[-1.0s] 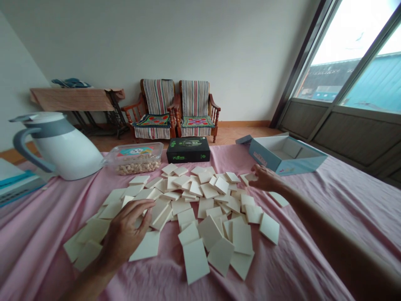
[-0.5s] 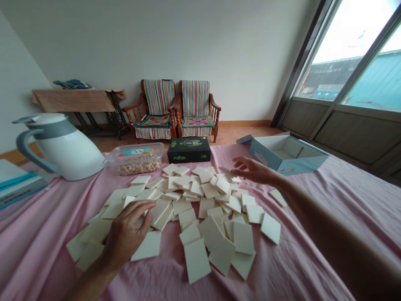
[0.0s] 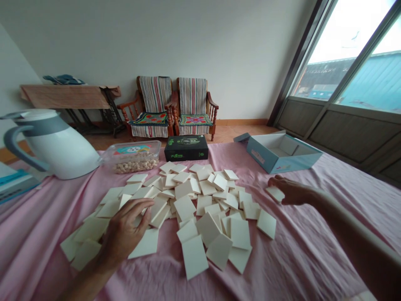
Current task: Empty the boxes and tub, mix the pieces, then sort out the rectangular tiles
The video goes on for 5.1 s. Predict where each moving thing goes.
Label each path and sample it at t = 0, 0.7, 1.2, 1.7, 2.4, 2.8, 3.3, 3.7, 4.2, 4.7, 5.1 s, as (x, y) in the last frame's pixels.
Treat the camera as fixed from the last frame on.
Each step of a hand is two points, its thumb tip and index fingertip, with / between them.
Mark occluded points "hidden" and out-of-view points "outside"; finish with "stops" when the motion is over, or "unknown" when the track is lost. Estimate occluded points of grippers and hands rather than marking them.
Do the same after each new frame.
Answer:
pile of cream rectangular tiles: (183, 207) (183, 207) (183, 207) (182, 209) (178, 211) stops
cream rectangular tile: (275, 193) (245, 199) (242, 200) (230, 191) (210, 176) hidden hidden hidden hidden hidden hidden
cream rectangular tile: (266, 223) (266, 223) (266, 223) (266, 223) (266, 223) (266, 223) (278, 236) (261, 213) (224, 196) hidden hidden
left hand: (149, 209)/(155, 204) (148, 209)/(154, 205) (157, 215)/(164, 209) (199, 261)/(214, 240) (203, 283)/(212, 271) outside/(216, 293) (220, 265)/(232, 244) (224, 264)/(234, 234) (244, 264)/(253, 256) (251, 251)/(252, 246) (229, 218)/(228, 213)
right hand: (284, 202)/(271, 192) (253, 218)/(234, 185) (249, 220)/(228, 189) unknown

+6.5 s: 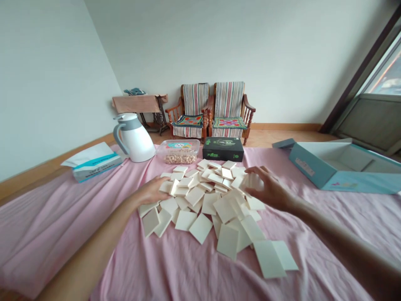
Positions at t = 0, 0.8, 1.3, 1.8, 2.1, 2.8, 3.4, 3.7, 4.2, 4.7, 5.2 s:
left hand: (170, 197)/(173, 180) (184, 176)/(183, 166) (176, 186)/(188, 174) (220, 193)/(219, 190) (209, 204)/(215, 195) (217, 185)/(221, 183) (206, 188)/(208, 186) (220, 205)/(222, 199) (206, 182)/(214, 178) (206, 179)/(209, 175) (191, 180)/(196, 173)
right hand: (248, 188)/(246, 174) (259, 184)/(258, 182) (258, 185)/(255, 186) (221, 189)/(215, 177) (248, 194)/(239, 186) (243, 182)/(239, 185) (258, 169)/(249, 160) (254, 168)/(249, 168) (231, 181)/(216, 176) (246, 186)/(235, 176) (217, 186)/(216, 172)

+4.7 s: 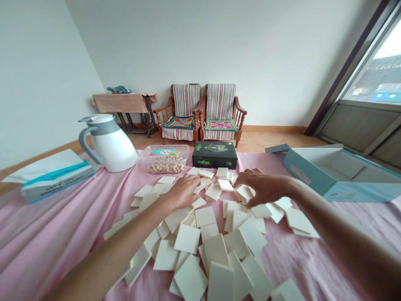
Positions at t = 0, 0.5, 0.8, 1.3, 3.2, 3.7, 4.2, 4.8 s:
black box lid with green print: (214, 153) (214, 153) (214, 153) (216, 153) (222, 157) (223, 157) (223, 157) (223, 154)
left hand: (196, 194)/(200, 189) (178, 197)/(184, 188) (173, 194)/(174, 186) (208, 164)/(200, 150) (208, 150)/(209, 155) (208, 148)/(211, 153) (206, 153)/(209, 156) (207, 150)/(209, 152)
right hand: (242, 204)/(230, 190) (209, 202)/(208, 185) (239, 203)/(229, 189) (230, 155)/(231, 159) unknown

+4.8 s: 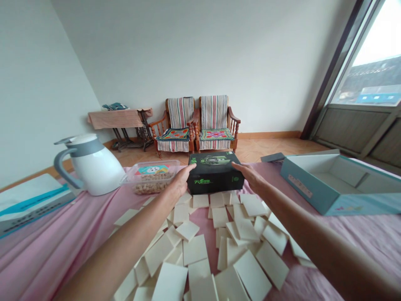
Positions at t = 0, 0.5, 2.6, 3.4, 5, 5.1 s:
black box lid with green print: (215, 169) (215, 166) (277, 159) (267, 162) (263, 142) (264, 143)
left hand: (198, 165)/(200, 168) (199, 160)/(201, 163) (196, 175)/(193, 177) (196, 177)/(194, 177) (197, 172)/(192, 169) (194, 169)/(190, 170)
right hand: (230, 164)/(229, 169) (231, 162)/(229, 167) (272, 170)/(273, 167) (254, 181)/(255, 185) (271, 156)/(264, 153) (270, 155)/(264, 152)

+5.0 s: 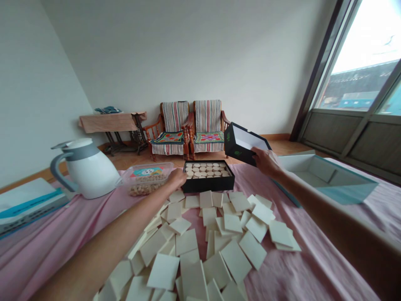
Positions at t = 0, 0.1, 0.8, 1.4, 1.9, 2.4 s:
black box lid with green print: (247, 145) (247, 145) (251, 174) stops
black box base with white interior: (207, 176) (207, 173) (189, 182) (215, 182) (218, 186) (224, 172)
bunch of round wooden discs: (207, 171) (206, 167) (190, 176) (214, 185) (217, 190) (222, 176)
left hand: (190, 173)/(186, 170) (187, 170)/(184, 171) (157, 189)/(157, 193) (183, 186)/(187, 183) (191, 189)/(186, 178) (196, 193)/(189, 178)
right hand: (255, 157)/(250, 154) (255, 156)/(250, 153) (230, 169)/(225, 180) (235, 174)/(232, 171) (236, 177)/(238, 168) (237, 165)/(244, 150)

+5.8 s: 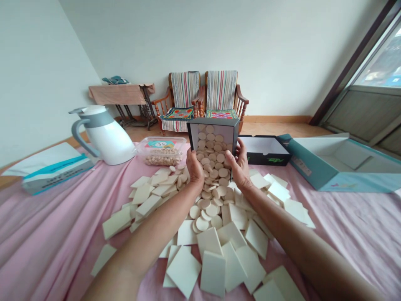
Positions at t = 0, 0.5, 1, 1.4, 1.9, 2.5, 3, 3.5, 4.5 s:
black box base with white interior: (213, 149) (205, 145) (217, 146) (224, 148) (241, 144) (267, 140) (221, 127) (214, 138) (215, 148)
bunch of round wooden discs: (212, 162) (209, 175) (213, 192) (215, 200) (216, 204) stops
right hand: (228, 152)/(234, 140) (227, 166)/(232, 147) (236, 166)/(243, 151) (246, 172)/(256, 151) (255, 162)/(267, 147) (268, 154)/(272, 152) (271, 152)/(270, 149) (267, 158)/(268, 153) (242, 172)/(238, 171)

